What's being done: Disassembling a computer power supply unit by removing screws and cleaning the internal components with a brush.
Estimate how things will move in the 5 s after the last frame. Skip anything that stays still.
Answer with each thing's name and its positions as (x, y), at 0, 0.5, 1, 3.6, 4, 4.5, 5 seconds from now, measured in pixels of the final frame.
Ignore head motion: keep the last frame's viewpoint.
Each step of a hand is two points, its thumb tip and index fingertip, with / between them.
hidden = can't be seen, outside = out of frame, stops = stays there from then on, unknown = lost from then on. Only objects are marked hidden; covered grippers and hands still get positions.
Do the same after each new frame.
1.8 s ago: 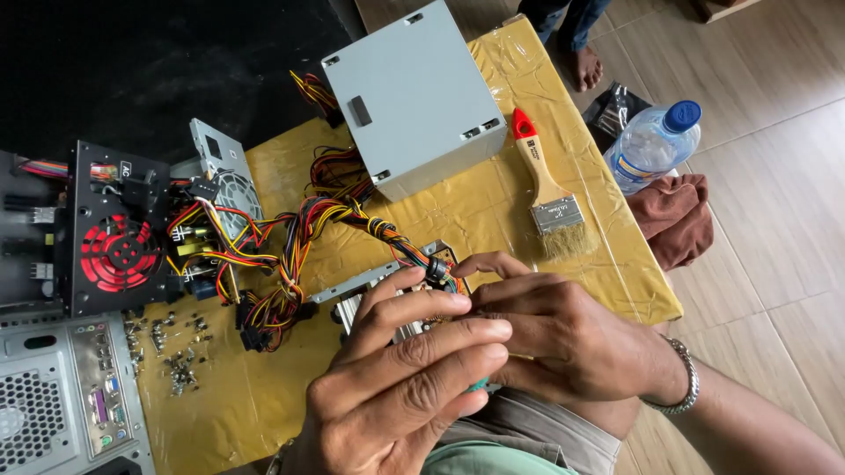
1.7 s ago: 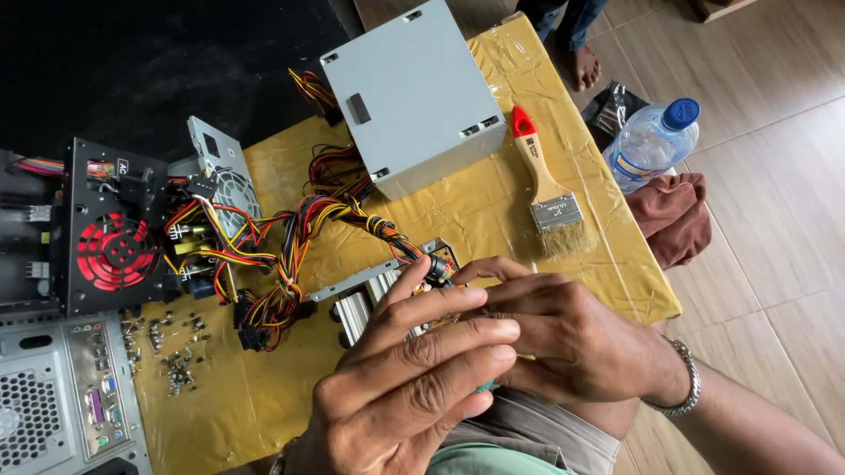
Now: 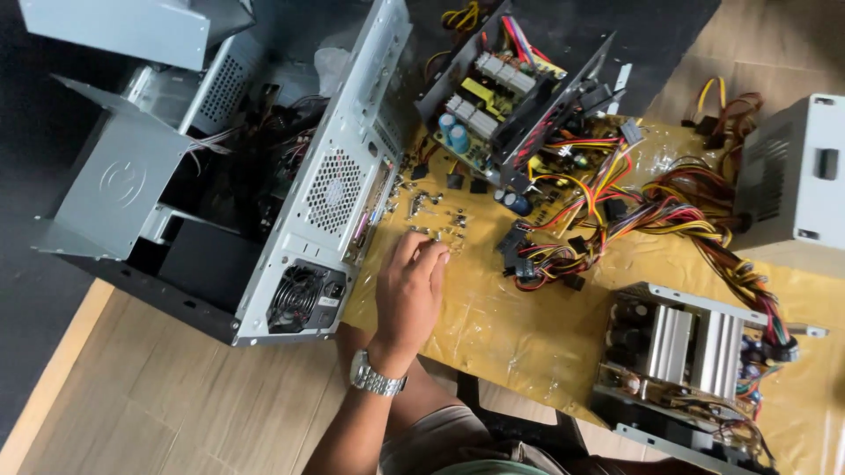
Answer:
open power supply with silver heatsinks: (693, 369) (693, 369) (693, 369) (693, 369) (650, 342) (694, 360) (677, 362)
left hand: (449, 255)/(451, 251) (609, 428)/(602, 385) (619, 441)/(612, 402) outside (670, 428)/(692, 384) (813, 445)/outside (771, 433)/outside

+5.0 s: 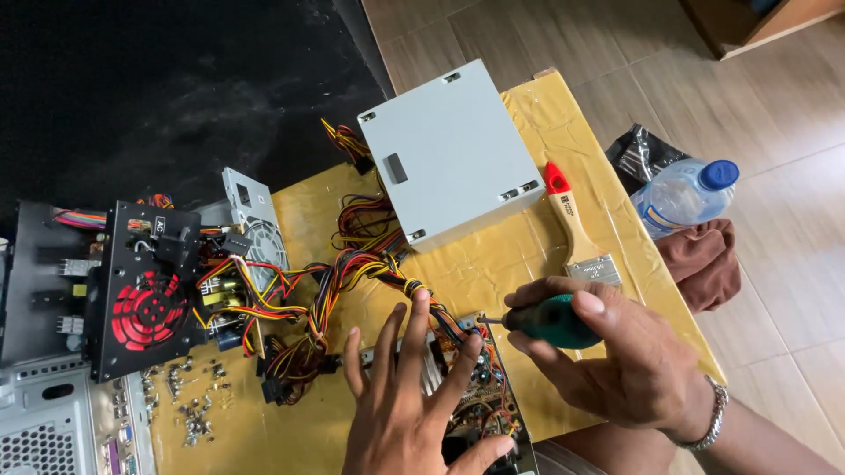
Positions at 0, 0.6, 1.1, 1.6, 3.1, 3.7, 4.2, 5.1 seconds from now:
green-handled screwdriver: (544, 321) (497, 337) (468, 335) (468, 314) (479, 310) (481, 330) (517, 309) (516, 326)
open power supply with silver heatsinks: (459, 393) (463, 408) (450, 408) (428, 409) (429, 411) (425, 418) (426, 401) (445, 393)
left hand: (512, 438)/(485, 331) (507, 437)/(487, 339) (485, 418)/(468, 346) (413, 383)/(361, 360) (532, 452)/(413, 361) (537, 458)/(410, 361) (536, 437)/(375, 355) (487, 394)/(378, 337)
right hand: (527, 343)/(573, 289) (502, 369)/(480, 345) (474, 366)/(442, 345) (467, 360)/(464, 307) (470, 362)/(473, 329) (483, 374)/(473, 349) (504, 339)/(538, 292) (496, 338)/(539, 306)

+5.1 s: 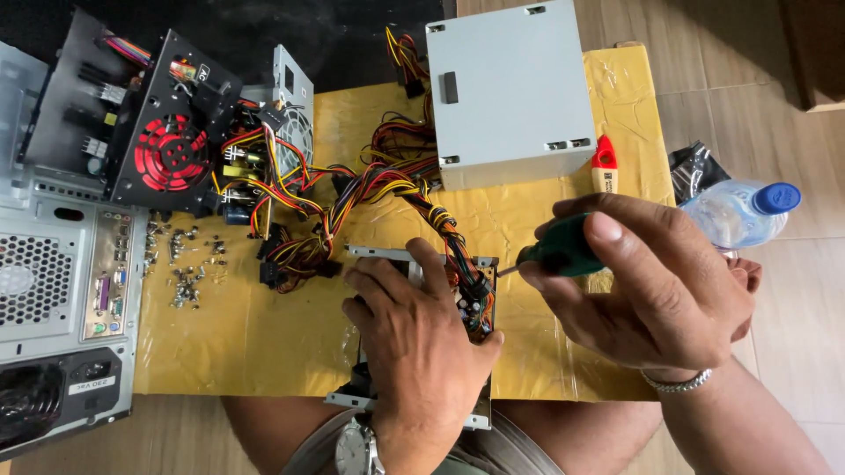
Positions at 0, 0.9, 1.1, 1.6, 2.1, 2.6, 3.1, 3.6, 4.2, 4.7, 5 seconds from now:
green-handled screwdriver: (554, 251) (513, 269) (524, 267) (509, 246) (597, 290) (688, 305) (583, 318) (577, 311) stops
open power supply with silver heatsinks: (442, 330) (437, 326) (437, 328) (443, 324) (428, 331) (410, 322) (419, 318) (422, 314) (433, 313) (426, 318) (425, 328)
left hand: (490, 330)/(403, 245) (483, 322)/(410, 244) (484, 319)/(408, 244) (488, 323)/(410, 243) (472, 352)/(416, 257) (476, 349)/(401, 252) (441, 340)/(381, 254) (452, 311)/(373, 248) (449, 309)/(390, 247) (447, 315)/(383, 247) (448, 316)/(379, 248)
right hand: (533, 255)/(598, 218) (484, 302)/(504, 270) (486, 301)/(510, 260) (460, 274)/(473, 250) (559, 300)/(651, 258) (720, 289)/(810, 298) (578, 317)/(612, 330) (508, 361)/(517, 333) (510, 342)/(506, 320) (505, 347)/(499, 321) (503, 347)/(499, 317)

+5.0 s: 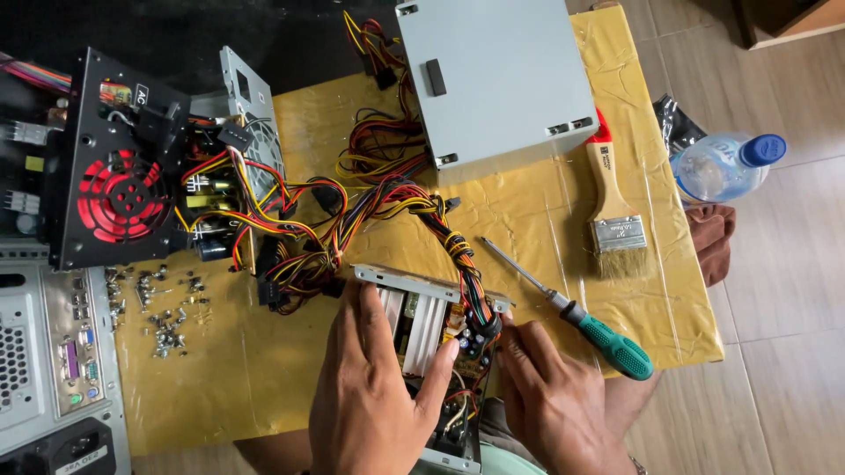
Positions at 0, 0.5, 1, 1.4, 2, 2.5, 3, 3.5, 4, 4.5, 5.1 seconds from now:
green-handled screwdriver: (573, 313) (578, 323) (638, 338) (759, 398) (618, 344) (588, 329) (528, 338) (516, 335) (522, 332) (547, 343) (519, 332)
open power supply with silver heatsinks: (425, 359) (427, 364) (426, 367) (427, 366) (427, 366) (427, 364) (464, 393) (444, 413) (428, 410) (433, 416) (437, 425)
left hand: (451, 346)/(364, 282) (447, 364)/(365, 290) (449, 361)/(361, 293) (454, 356)/(362, 290) (457, 356)/(359, 289) (456, 354)/(358, 289) (516, 363)/(463, 310) (539, 377)/(547, 324) (504, 357)/(525, 338) (527, 358)/(518, 343) (541, 374)/(557, 295)
right hand: (508, 362)/(501, 331) (582, 360)/(627, 315) (658, 386)/(690, 356) outside (635, 394)/(735, 364) (580, 356)/(653, 318) (505, 370)/(525, 327) (509, 385)/(520, 333) (492, 388)/(499, 347) (508, 387)/(537, 331) (504, 369)/(530, 308)

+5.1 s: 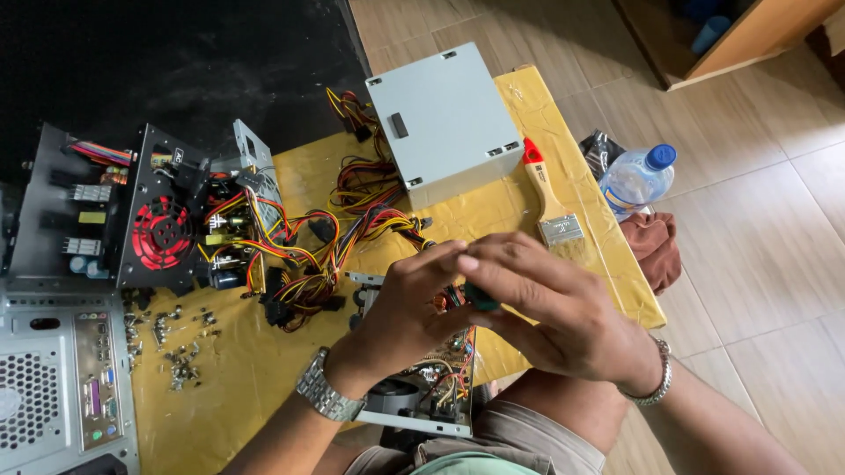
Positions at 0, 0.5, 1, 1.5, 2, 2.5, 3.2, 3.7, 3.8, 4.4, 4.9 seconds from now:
green-handled screwdriver: (479, 294) (508, 277) (507, 287) hidden hidden hidden hidden (501, 283) (506, 291) (505, 272) (515, 270)
left hand: (496, 316)/(498, 253) (502, 308)/(515, 270) (498, 310)/(504, 292) (488, 306)/(498, 305) (504, 307)/(501, 285) (477, 303)/(471, 298) (487, 305)/(485, 295) (489, 304)/(504, 268) (481, 309)/(487, 291) (492, 300)/(497, 297) (479, 298)/(494, 289)
right hand: (465, 311)/(468, 248) (484, 301)/(503, 243) (516, 294)/(499, 259) (510, 259)/(519, 271) (479, 286)/(505, 279) (485, 286)/(481, 283) (495, 272)/(512, 283) (492, 304)/(470, 265) (473, 307)/(474, 263) (485, 294)/(490, 228) (492, 286)/(497, 231)

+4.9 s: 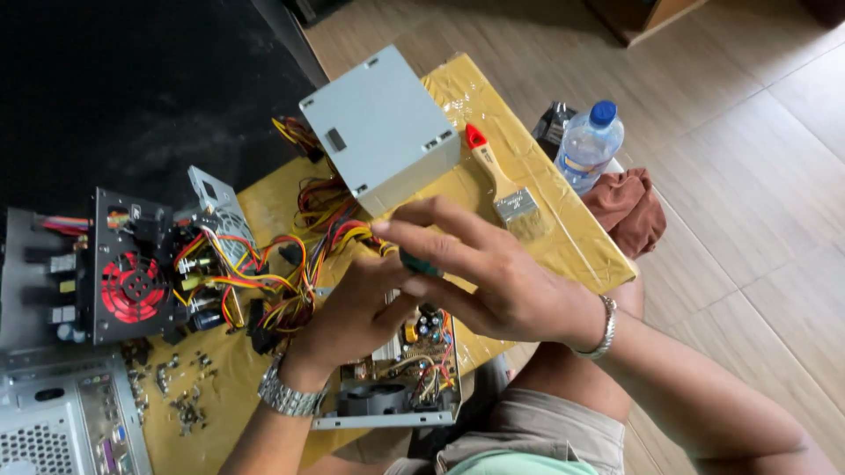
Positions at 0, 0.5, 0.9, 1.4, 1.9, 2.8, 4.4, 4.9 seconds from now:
green-handled screwdriver: (417, 263) (422, 257) (425, 259) (449, 257) (445, 263) (550, 299) hidden hidden
left hand: (418, 294)/(431, 282) (434, 292)/(437, 288) (436, 289)/(453, 262) (440, 297)/(456, 283) (439, 318)/(443, 268) (339, 455)/(318, 397) (174, 444)/(163, 437) (186, 397)/(184, 387)
right hand: (402, 282)/(388, 229) (407, 277)/(399, 237) (416, 275)/(407, 234) (423, 270)/(452, 224) (411, 287)/(457, 249) (528, 310)/(533, 280) unknown

